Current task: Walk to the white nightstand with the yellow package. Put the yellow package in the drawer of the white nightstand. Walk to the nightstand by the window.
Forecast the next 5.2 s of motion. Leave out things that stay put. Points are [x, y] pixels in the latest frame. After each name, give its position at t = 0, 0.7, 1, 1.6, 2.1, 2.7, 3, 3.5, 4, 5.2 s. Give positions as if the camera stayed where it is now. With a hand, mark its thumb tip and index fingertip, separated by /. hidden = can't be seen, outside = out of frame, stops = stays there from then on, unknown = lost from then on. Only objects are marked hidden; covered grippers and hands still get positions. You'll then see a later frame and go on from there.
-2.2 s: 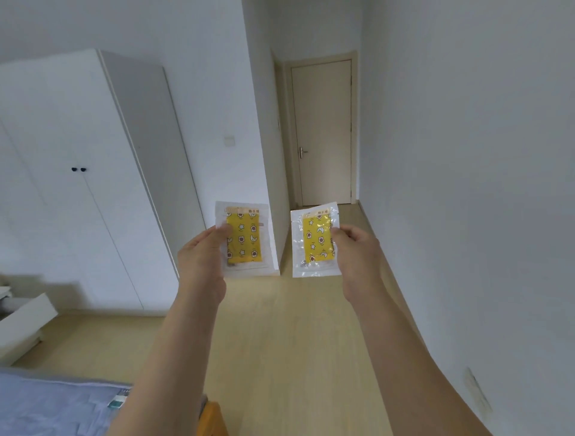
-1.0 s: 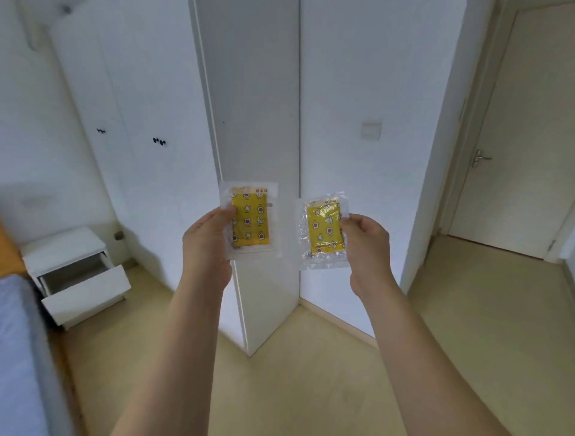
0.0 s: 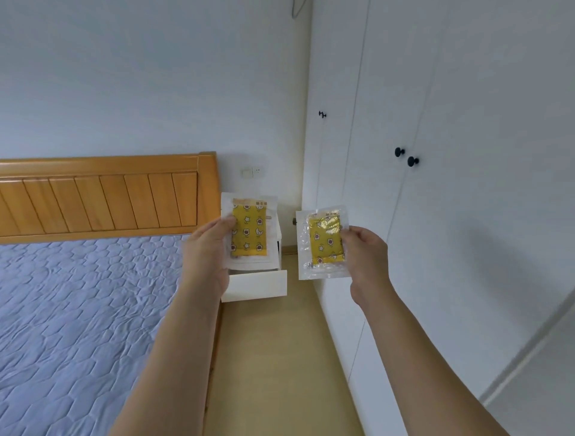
yellow package in clear wrapper: [249, 230] [243, 179] [242, 195] [246, 271] [249, 286] [249, 285] [249, 285] [249, 285] [249, 285] hidden
yellow package in clear wrapper: [325, 240] [279, 174] [268, 183] [262, 245] [261, 266] [238, 278] [236, 283] [236, 283] [236, 283] hidden
left hand: [234, 220]/[234, 216] [236, 169]/[233, 169] [235, 188]/[235, 188] [240, 265]/[242, 267] [242, 281]/[244, 283] [231, 263]/[232, 264] [229, 262]/[233, 264] [220, 214]/[219, 218] [171, 183]/[162, 179] unknown
right hand: [344, 232]/[335, 232] [287, 173]/[282, 172] [274, 182]/[271, 183] [266, 245]/[264, 245] [266, 266]/[266, 268] [245, 277]/[243, 279] [245, 282]/[243, 284] [238, 215]/[238, 214] [194, 180]/[188, 176] unknown

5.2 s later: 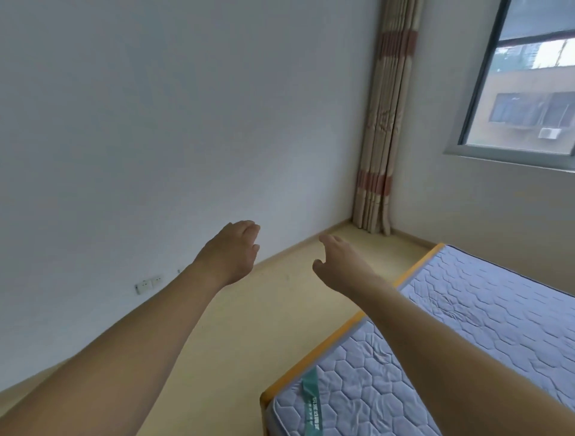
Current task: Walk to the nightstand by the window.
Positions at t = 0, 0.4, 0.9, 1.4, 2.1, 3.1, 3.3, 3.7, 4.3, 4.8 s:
left hand: [256, 241]/[256, 222] [210, 180]/[210, 168] [199, 144]/[198, 137] [257, 134]/[258, 129] [323, 122]/[326, 118] [419, 124]/[424, 120] [442, 124]/[446, 120] [505, 132]/[512, 131] outside outside
right hand: [321, 260]/[323, 244] [251, 192]/[252, 181] [232, 155]/[234, 146] [281, 144]/[285, 141] [334, 131]/[338, 128] [426, 131]/[433, 128] [452, 130]/[459, 128] [510, 138]/[521, 136] outside outside

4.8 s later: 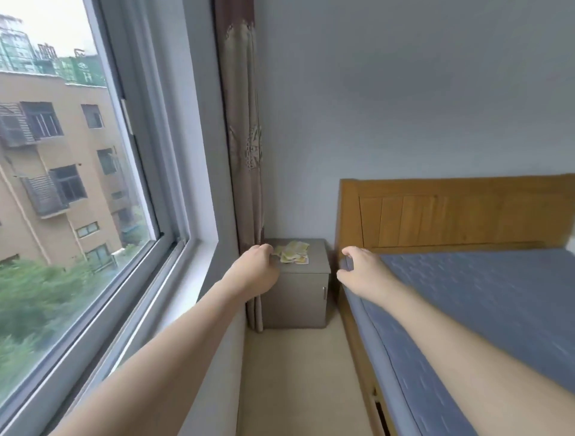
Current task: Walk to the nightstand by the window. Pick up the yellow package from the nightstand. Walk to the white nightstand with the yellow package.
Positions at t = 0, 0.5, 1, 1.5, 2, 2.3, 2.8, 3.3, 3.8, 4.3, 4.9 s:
yellow package in clear wrapper: hidden [289, 254] [289, 254] [289, 254] [289, 255] [289, 253] [289, 250] [305, 201] [360, 177] [449, 206] outside
yellow package in clear wrapper: hidden [302, 247] [302, 247] [302, 247] [303, 248] [303, 250] [308, 237] [329, 196] [378, 182] [467, 224] outside
left hand: [274, 259]/[269, 264] [286, 205]/[282, 209] [278, 202]/[278, 207] [286, 235]/[283, 240] [289, 251]/[285, 253] [292, 249]/[286, 252] [289, 247]/[287, 249] [304, 199]/[303, 201] [359, 174]/[363, 171] [446, 200]/[452, 198] outside
right hand: [341, 267]/[343, 248] [325, 210]/[329, 202] [307, 204]/[311, 204] [304, 229]/[306, 227] [301, 248]/[311, 251] [300, 249]/[307, 253] [309, 238]/[308, 241] [329, 195]/[328, 197] [380, 182]/[380, 182] [469, 225]/[471, 225] outside

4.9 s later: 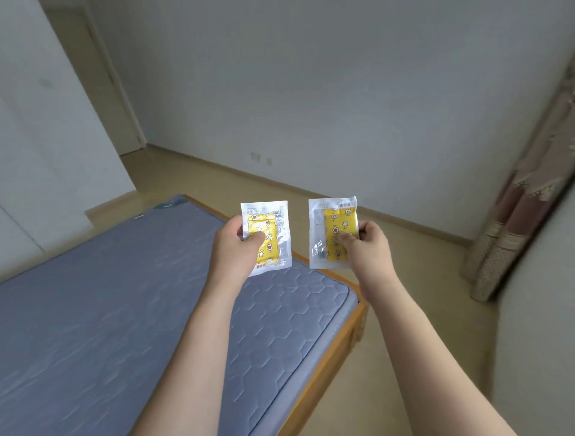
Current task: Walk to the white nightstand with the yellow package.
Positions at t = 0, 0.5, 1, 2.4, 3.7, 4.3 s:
yellow package in clear wrapper: [265, 238] [362, 148] [413, 119] [293, 89] [186, 94] [127, 100]
yellow package in clear wrapper: [338, 234] [421, 154] [452, 123] [305, 91] [194, 94] [132, 102]
left hand: [260, 235]/[264, 224] [361, 143]/[364, 137] [415, 114]/[416, 111] [292, 87]/[293, 83] [185, 93]/[184, 91] [125, 101]/[123, 98]
right hand: [343, 234]/[344, 229] [426, 152]/[425, 150] [459, 120]/[456, 119] [307, 89]/[306, 87] [195, 92]/[194, 92] [132, 100]/[130, 100]

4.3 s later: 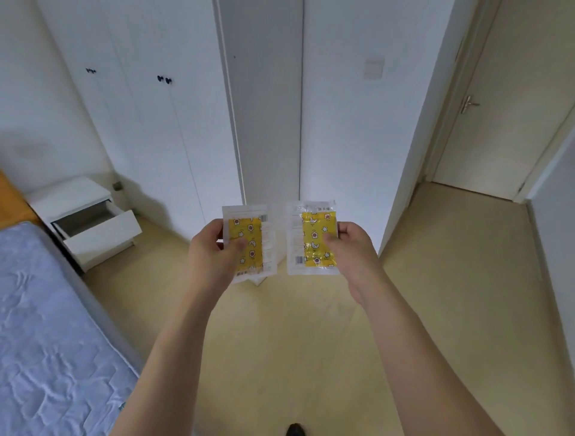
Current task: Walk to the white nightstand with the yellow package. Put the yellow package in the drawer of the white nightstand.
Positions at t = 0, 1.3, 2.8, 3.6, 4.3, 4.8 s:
yellow package in clear wrapper: [247, 244] [107, 129] [87, 221] [104, 229] [100, 224] [100, 224]
yellow package in clear wrapper: [317, 238] [138, 130] [105, 214] [114, 223] [111, 216] [111, 216]
left hand: [241, 239]/[244, 227] [103, 134]/[100, 128] [84, 224]/[86, 222] [100, 231]/[99, 231] [68, 186]/[67, 186] [5, 142]/outside
right hand: [327, 233]/[324, 226] [143, 131]/[140, 129] [109, 213]/[107, 211] [114, 224]/[113, 220] [83, 184]/[82, 182] [30, 143]/[26, 138]

